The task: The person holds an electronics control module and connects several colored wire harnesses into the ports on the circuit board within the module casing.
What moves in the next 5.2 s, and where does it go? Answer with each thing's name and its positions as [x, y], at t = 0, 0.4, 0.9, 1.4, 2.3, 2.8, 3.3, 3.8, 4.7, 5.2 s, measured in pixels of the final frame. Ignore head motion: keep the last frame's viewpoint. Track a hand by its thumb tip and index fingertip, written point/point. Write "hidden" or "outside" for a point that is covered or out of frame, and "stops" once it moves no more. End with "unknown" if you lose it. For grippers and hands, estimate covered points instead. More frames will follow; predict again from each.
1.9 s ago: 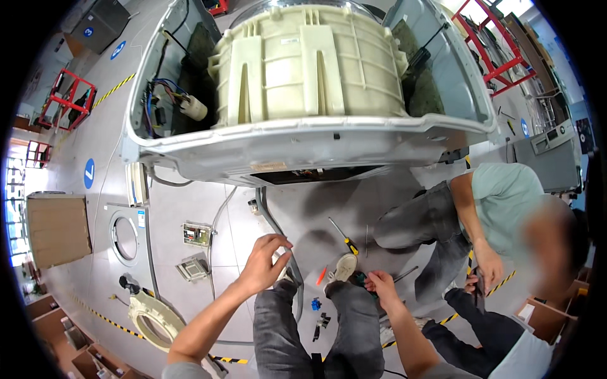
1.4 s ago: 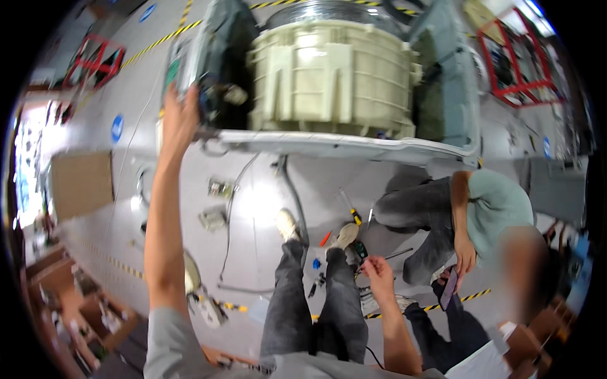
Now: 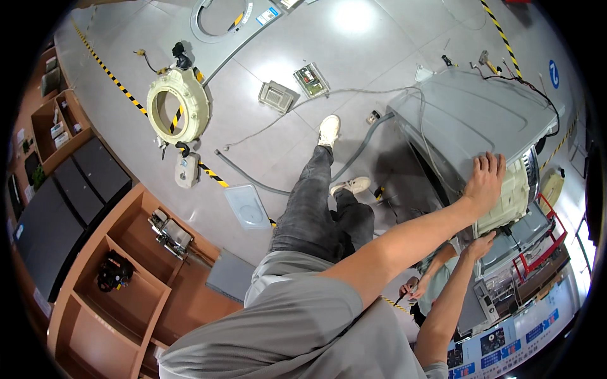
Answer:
control module with green circuit board in gray casing: [311, 81] [311, 81] [311, 81] [311, 81] [311, 81] [310, 82] [308, 90] [326, 147] [372, 224] [362, 217]
left hand: [497, 181]/[497, 153] [498, 182]/[498, 154] [467, 157]/[461, 137] [252, 152]/[247, 151] [284, 100]/[286, 87] [285, 101]/[288, 92] [280, 101]/[274, 94] [317, 129]/[324, 136] [370, 195]/[373, 199] [361, 177]/[372, 189]
right hand: [494, 232]/[489, 235] [494, 235]/[491, 237] [495, 233]/[494, 236] [498, 228]/[499, 229] [327, 97]/[333, 92] [323, 88]/[331, 84] [317, 96]/[319, 96] [327, 169]/[335, 162] [365, 235]/[374, 228] [359, 243]/[367, 229]

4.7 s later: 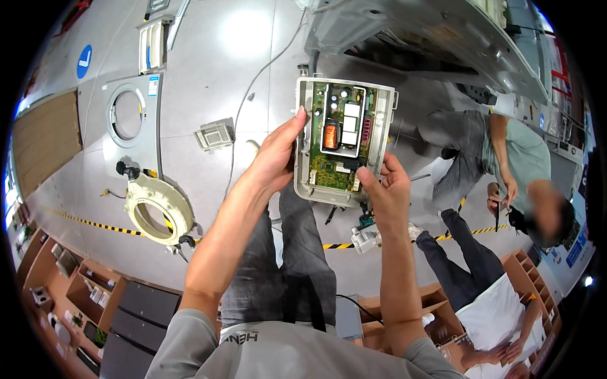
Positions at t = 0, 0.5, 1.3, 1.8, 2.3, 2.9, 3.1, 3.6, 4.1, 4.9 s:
control module with green circuit board in gray casing: [343, 142] [296, 140] [231, 134] [177, 135] [242, 156] [230, 151] [239, 138] [252, 125] [235, 120] [256, 193]
left hand: [299, 109]/[324, 116] [267, 102]/[303, 104] [255, 107]/[276, 134] [219, 111]/[222, 132] [251, 117]/[264, 119] [241, 88]/[249, 121] [179, 73]/[210, 77] [206, 117]/[237, 124] [197, 119]/[228, 117] [229, 175]/[248, 172]
right hand: [358, 169]/[366, 150] [336, 183]/[339, 154] [274, 222]/[290, 159] [282, 210]/[287, 181] [324, 173]/[305, 141] [326, 158]/[307, 149] [329, 158]/[311, 147] [334, 154]/[316, 143] [332, 145]/[311, 134] [283, 214]/[286, 188]

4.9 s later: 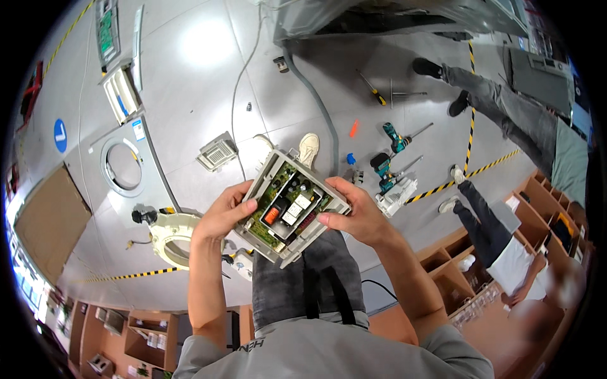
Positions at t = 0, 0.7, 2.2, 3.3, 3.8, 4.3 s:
control module with green circuit board in gray casing: [288, 208] [308, 208] [332, 78] [331, 72] stops
left hand: [258, 201]/[271, 188] [281, 196]/[287, 194] [322, 75]/[323, 78] [320, 69]/[322, 70] [319, 65]/[315, 69] [335, 27]/[324, 30]
right hand: [321, 220]/[314, 194] [378, 246]/[369, 239] [314, 28]/[319, 21] [346, 35]/[348, 35] [351, 41]/[348, 40] [345, 48]/[345, 46]

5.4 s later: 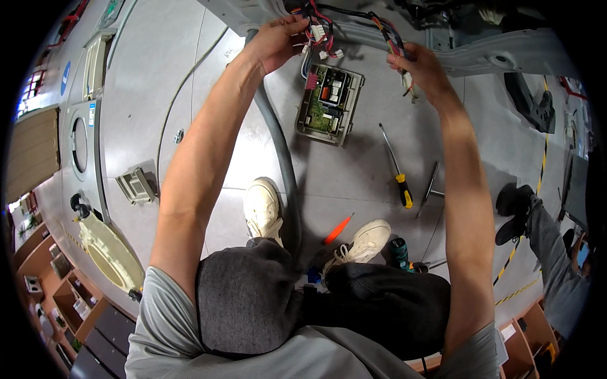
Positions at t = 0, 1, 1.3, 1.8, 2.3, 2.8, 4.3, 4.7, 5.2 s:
multicolored wire harness with connectors: [346, 30] [349, 41] [349, 41] [347, 34] [344, 29] [337, 31] [330, 44] [330, 46] [324, 50]
left hand: [306, 21]/[313, 20] [321, 34]/[321, 33] [320, 38]/[322, 37] [323, 47]/[327, 41] [326, 60]/[329, 53] [317, 75]/[321, 60] [299, 64]/[301, 62] [305, 67]/[303, 68] [305, 67]/[302, 67]
right hand: [390, 57]/[393, 58] [388, 55]/[383, 58] [388, 64]/[384, 59] [402, 64]/[407, 59] [332, 31]/[337, 38] [354, 44]/[356, 46] [358, 64]/[359, 63] stops

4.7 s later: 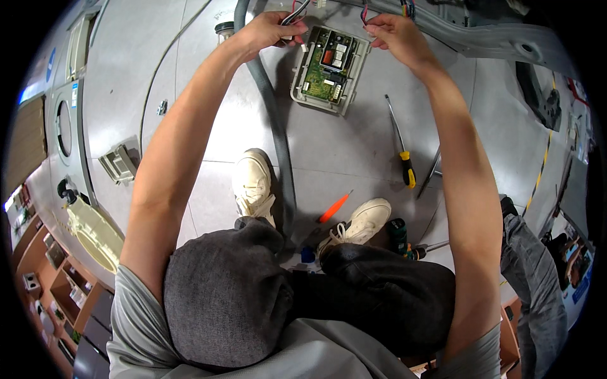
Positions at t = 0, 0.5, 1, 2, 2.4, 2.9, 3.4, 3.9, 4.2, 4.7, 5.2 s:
multicolored wire harness with connectors: [337, 8] [330, 11] [331, 9] outside outside outside outside [337, 12] [338, 5] outside outside
left hand: [306, 28]/[304, 30] [307, 28]/[303, 29] [295, 22]/[292, 24] [294, 18]/[292, 23] [297, 22]/[305, 28] [297, 20]/[311, 29] [302, 19]/[319, 34] [305, 19]/[310, 31] [310, 19]/[318, 31] [307, 13]/[324, 28] [320, 17]/[326, 27]
right hand: [369, 28]/[368, 29] [369, 27]/[369, 28] [372, 26]/[372, 27] [375, 28]/[375, 29] [374, 28]/[375, 30] [372, 28]/[373, 29] [372, 27]/[371, 29] [371, 24]/[369, 26] [371, 24]/[369, 25] [368, 23]/[367, 26] [364, 18]/[370, 15]

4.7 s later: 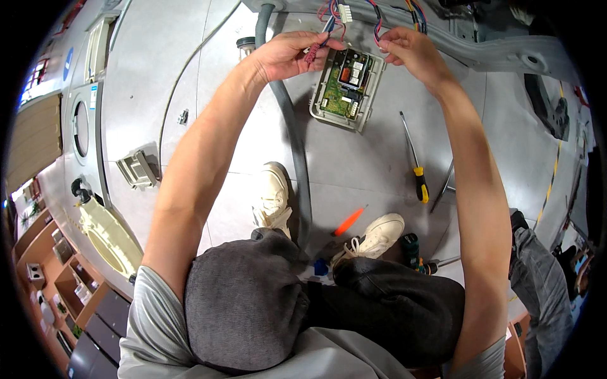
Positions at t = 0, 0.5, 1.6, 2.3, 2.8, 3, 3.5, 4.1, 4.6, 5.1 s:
control module with green circuit board in gray casing: [347, 88] [347, 88] [347, 88] [343, 89] [335, 93] [338, 97] [385, 68] [388, 44] [398, 50] [398, 59]
multicolored wire harness with connectors: [358, 17] [362, 17] [355, 11] [340, 11] [338, 22] [336, 21] [329, 1] outside [323, 6] [329, 11]
left hand: [325, 32]/[341, 47] [336, 36]/[342, 46] [327, 12]/[326, 10] [313, 3]/[317, 3] [313, 20]/[320, 19] [316, 21]/[323, 19] [302, 7]/[319, 7] [300, 11]/[314, 11] [306, 13]/[319, 14] [290, 7]/[304, 13]
right hand: [382, 42]/[381, 44] [378, 36]/[383, 33] [344, 36]/[347, 37] [367, 84]/[368, 84] [356, 85]/[356, 82] [364, 92]/[361, 84] [427, 72]/[416, 59] [437, 62]/[431, 44] [444, 69]/[438, 50] [438, 78]/[434, 59]

